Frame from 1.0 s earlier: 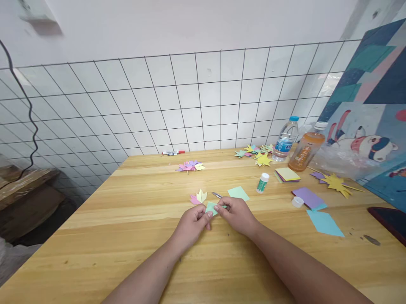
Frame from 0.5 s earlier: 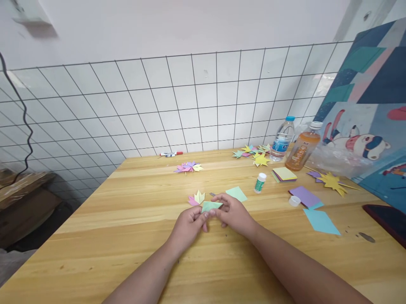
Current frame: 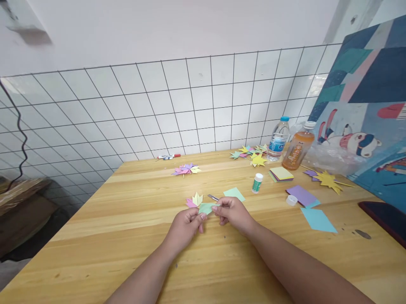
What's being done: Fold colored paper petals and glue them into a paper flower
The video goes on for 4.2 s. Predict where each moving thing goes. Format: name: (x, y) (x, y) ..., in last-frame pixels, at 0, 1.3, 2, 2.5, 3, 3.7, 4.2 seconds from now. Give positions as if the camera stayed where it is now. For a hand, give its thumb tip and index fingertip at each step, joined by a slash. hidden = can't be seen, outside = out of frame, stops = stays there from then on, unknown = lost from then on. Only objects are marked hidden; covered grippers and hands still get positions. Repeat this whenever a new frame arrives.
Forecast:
left hand: (206, 213)/(202, 226) (200, 209)/(201, 204) (205, 213)/(208, 209) (207, 214)/(208, 214) (211, 217)/(212, 219) stops
right hand: (212, 205)/(217, 212) (215, 216)/(205, 200) (212, 215)/(208, 210) (212, 216)/(208, 216) (213, 209)/(214, 210) (213, 208)/(215, 209) (212, 211)/(213, 212)

